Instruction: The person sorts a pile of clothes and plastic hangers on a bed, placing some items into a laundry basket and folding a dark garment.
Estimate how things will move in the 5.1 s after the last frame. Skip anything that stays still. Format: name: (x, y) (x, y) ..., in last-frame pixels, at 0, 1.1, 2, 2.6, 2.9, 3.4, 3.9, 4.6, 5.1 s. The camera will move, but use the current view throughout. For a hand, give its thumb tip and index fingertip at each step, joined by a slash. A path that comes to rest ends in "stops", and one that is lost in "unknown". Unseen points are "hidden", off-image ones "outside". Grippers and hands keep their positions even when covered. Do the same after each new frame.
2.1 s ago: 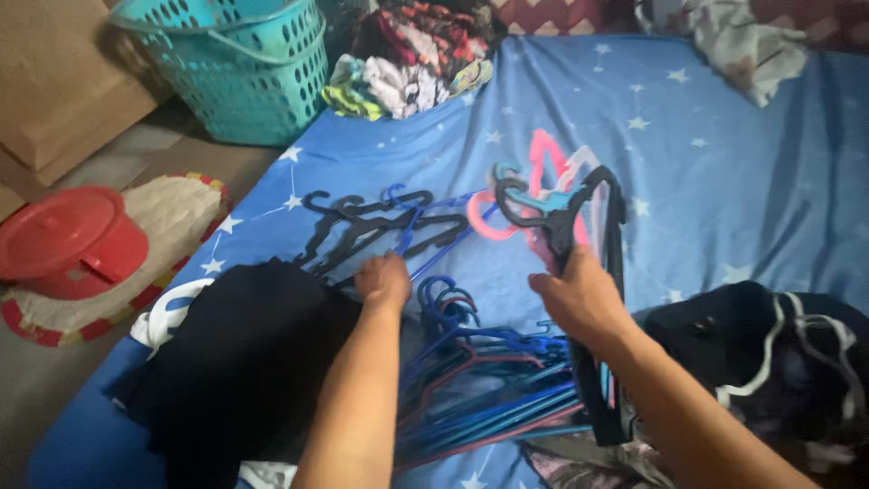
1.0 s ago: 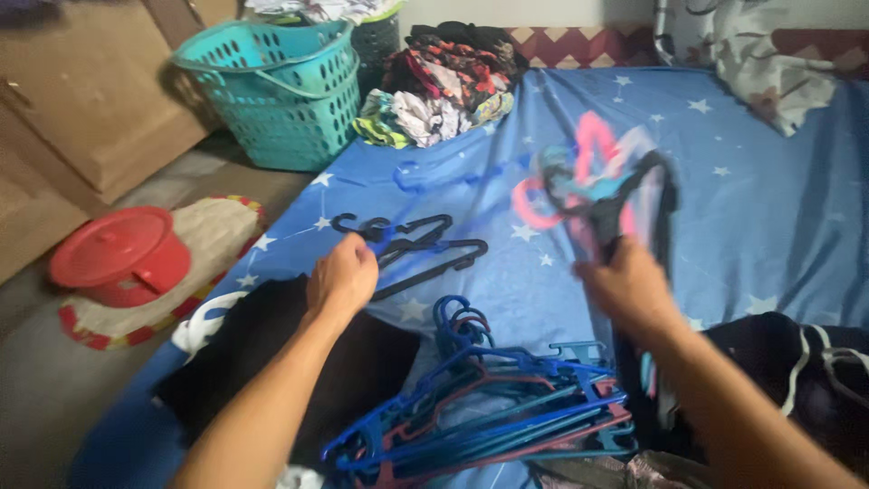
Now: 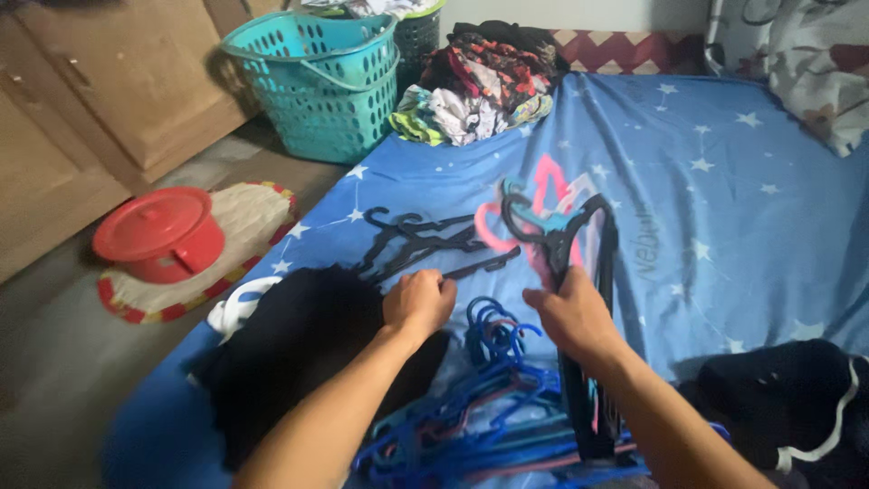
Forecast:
bunch of black, pink and light blue hangers: (570, 272) (521, 229) (628, 245) (788, 310) (688, 435) (596, 399) (601, 407) (606, 397) (602, 392)
bunch of black hangers: (428, 247) (435, 260) (460, 138) (593, 441) (553, 410) (509, 440) (471, 467) hidden hidden
stack of blue and teal hangers: (496, 421) (496, 421) (496, 421) (496, 421) (496, 421) (496, 421) (501, 423) (503, 396) (505, 408)
left hand: (448, 283)/(439, 292) (439, 260)/(431, 254) (411, 166)/(379, 126) (552, 453)/(529, 393) (527, 422)/(495, 371) (515, 422)/(496, 408) (508, 401)/(511, 398) (521, 372)/(531, 395) (522, 395)/(515, 376)
right hand: (530, 292)/(560, 292) (520, 275)/(543, 271) (598, 285)/(623, 273) (646, 299)/(647, 319) (551, 392)/(563, 409) (508, 408)/(528, 408) (523, 393)/(520, 402) (513, 378)/(508, 380) (551, 377)/(549, 383)

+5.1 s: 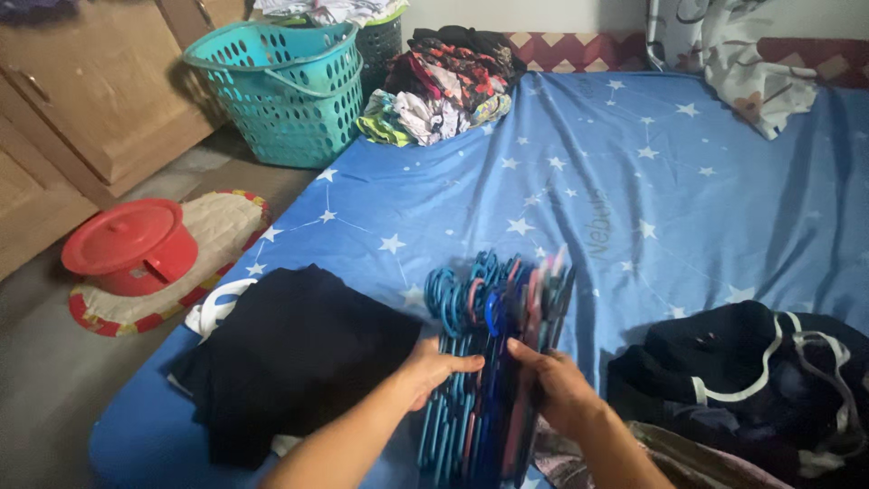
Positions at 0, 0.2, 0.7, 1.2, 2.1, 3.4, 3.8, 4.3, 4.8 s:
bunch of black, pink and light blue hangers: (536, 346) (533, 355) (554, 317) (590, 311) (587, 338) (723, 56) (723, 56) (723, 56) hidden
stack of blue and teal hangers: (462, 374) (473, 368) (497, 349) (531, 350) (506, 367) (540, 21) (540, 21) (540, 21) hidden
left hand: (483, 364)/(478, 349) (489, 384)/(489, 368) (499, 348)/(516, 350) (534, 337)/(558, 342) (503, 383)/(482, 389) outside unknown
right hand: (510, 347)/(510, 353) (502, 357)/(500, 361) (504, 326)/(512, 342) (545, 309)/(551, 324) (535, 360)/(591, 327) outside unknown

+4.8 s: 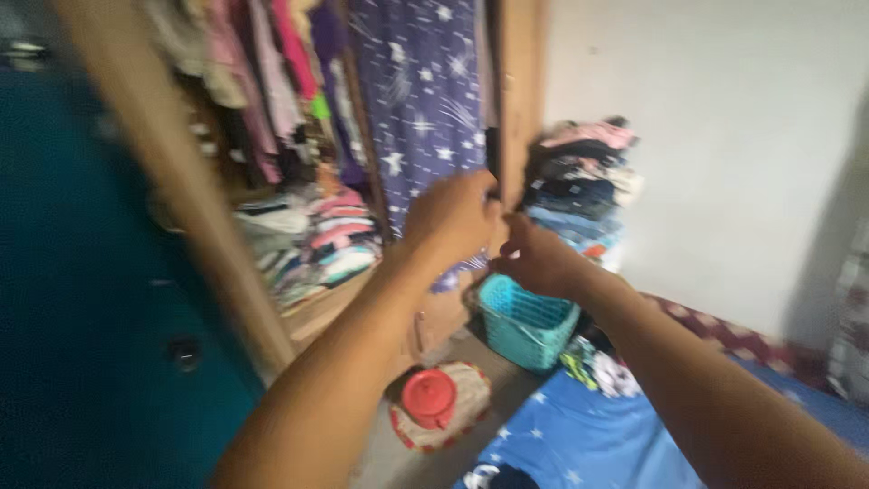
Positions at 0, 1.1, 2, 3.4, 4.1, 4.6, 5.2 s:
wooden wardrobe door: (176, 190) (233, 133) (247, 140) (332, 148) hidden hidden hidden
left hand: (490, 210)/(491, 188) (347, 142)/(335, 118) (367, 138)/(367, 136) (502, 148)/(502, 146) (650, 242)/(641, 257) (664, 292)/(657, 302) (651, 351)/(631, 353)
right hand: (496, 264)/(505, 220) (340, 129)/(355, 96) (398, 161)/(392, 145) (502, 172)/(504, 170) (642, 268)/(644, 270) (664, 310)/(680, 316) (644, 368)/(665, 381)

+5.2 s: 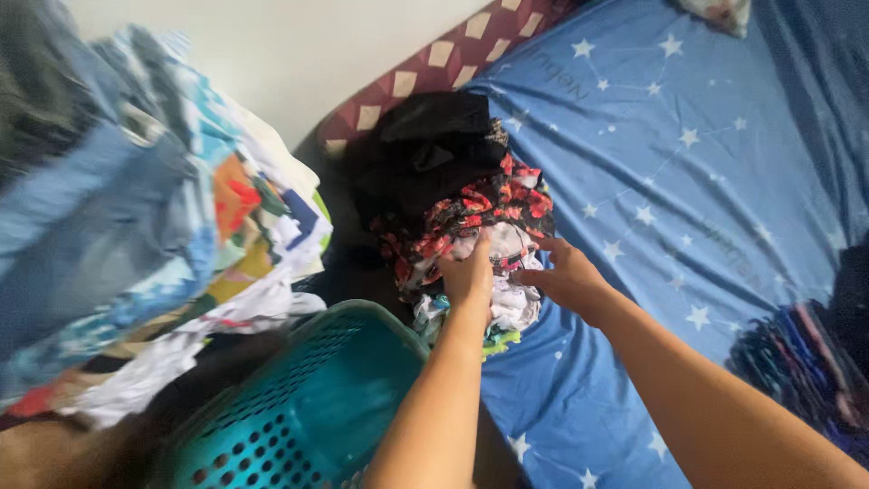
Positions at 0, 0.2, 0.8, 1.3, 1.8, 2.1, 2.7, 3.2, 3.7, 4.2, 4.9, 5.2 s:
bundle of white, teal and lime clothes: (489, 310) (489, 310) (488, 314) (506, 313) (471, 310) (322, 394) (342, 369) (356, 392) stops
bundle of pink and dark clothes: hidden hidden (482, 272) (482, 272) (482, 272) (482, 272) (482, 272) (482, 272) (492, 283) (493, 290) (551, 256) (507, 229)
left hand: (487, 235)/(446, 253) (475, 255)/(444, 277) (486, 284)/(442, 319) (506, 307)/(486, 320) (462, 364)/(453, 345) (292, 440)/(282, 430) (293, 448)/(286, 446) (422, 279)/(422, 274) (437, 258)/(433, 264) (450, 260)/(446, 268) (524, 258)/(510, 261) (470, 262)/(452, 258)
right hand: (516, 279)/(540, 245) (511, 286)/(540, 252) (505, 295)/(532, 286) (526, 311)/(539, 304) (509, 384)/(519, 365) (381, 482)/(404, 452) (400, 361)/(402, 359) (461, 320)/(463, 303) (482, 276)/(496, 267) (499, 249)/(493, 252) (572, 262)/(565, 265) (543, 259)/(535, 256)

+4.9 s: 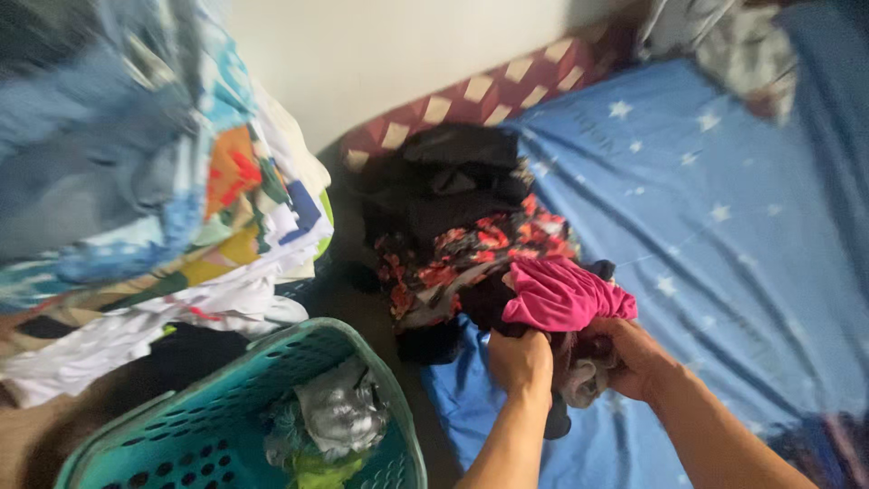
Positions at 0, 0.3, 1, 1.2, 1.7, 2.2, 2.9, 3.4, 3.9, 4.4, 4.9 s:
bundle of pink and dark clothes: (559, 315) (520, 277) (259, 396) (281, 411) (295, 431) (295, 431) (295, 431) (295, 431) (295, 431) (295, 431) hidden
bundle of black, red and navy clothes: hidden hidden hidden hidden hidden hidden (489, 300) (490, 305) (500, 348) (285, 374) (295, 452)
black and red floral garment: (462, 258) (462, 258) (462, 258) (462, 258) (462, 258) (471, 268) (491, 209) (485, 210) (460, 255) stops
left hand: (535, 313)/(519, 313) (484, 307)/(463, 300) outside outside (382, 308)/(378, 307) (496, 326)/(499, 324) (473, 226)/(485, 212) (473, 248)/(488, 227) (502, 307)/(487, 306) (263, 349)/(261, 328) (251, 378)/(227, 374)
right hand: (584, 326)/(576, 328) (561, 318)/(552, 313) outside outside/(237, 427) (440, 300)/(435, 295) (503, 312)/(508, 317) (501, 292)/(541, 286) (491, 294)/(503, 278) (506, 364)/(513, 350) (227, 459)/(254, 397) (308, 439)/(297, 391)

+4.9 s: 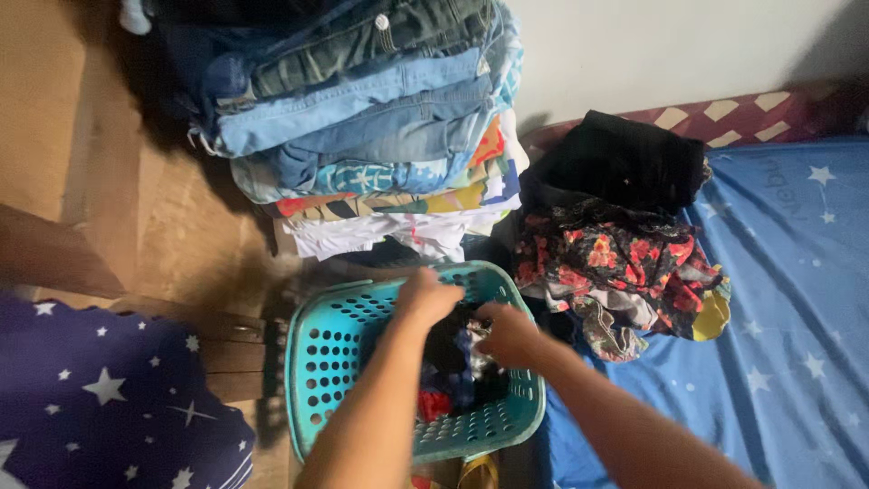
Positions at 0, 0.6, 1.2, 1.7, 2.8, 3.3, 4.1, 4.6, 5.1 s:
bundle of black, red and navy clothes: (445, 360) (451, 338) hidden hidden hidden hidden hidden hidden hidden
yellow and patterned small clothes: (710, 312) (710, 312) (710, 312) (710, 312) (710, 312) (663, 364) (715, 312) (525, 369) hidden
black and red floral garment: (611, 269) (611, 269) (646, 250) (644, 261) (630, 256) (655, 290) stops
left hand: (458, 292)/(436, 284) (644, 297)/(630, 279) (642, 261)/(657, 253) (624, 278)/(638, 275) (678, 355)/(663, 315) (650, 342)/(652, 338) (727, 261)/(720, 240) (495, 337)/(506, 313) (640, 272)/(661, 235)
right hand: (476, 351)/(475, 317) (648, 308)/(648, 289) (607, 310)/(638, 294) (579, 323)/(610, 296) (668, 289)/(668, 280) (699, 342)/(730, 334) (724, 281)/(715, 272) (646, 246)/(645, 241) (666, 259)/(664, 241)

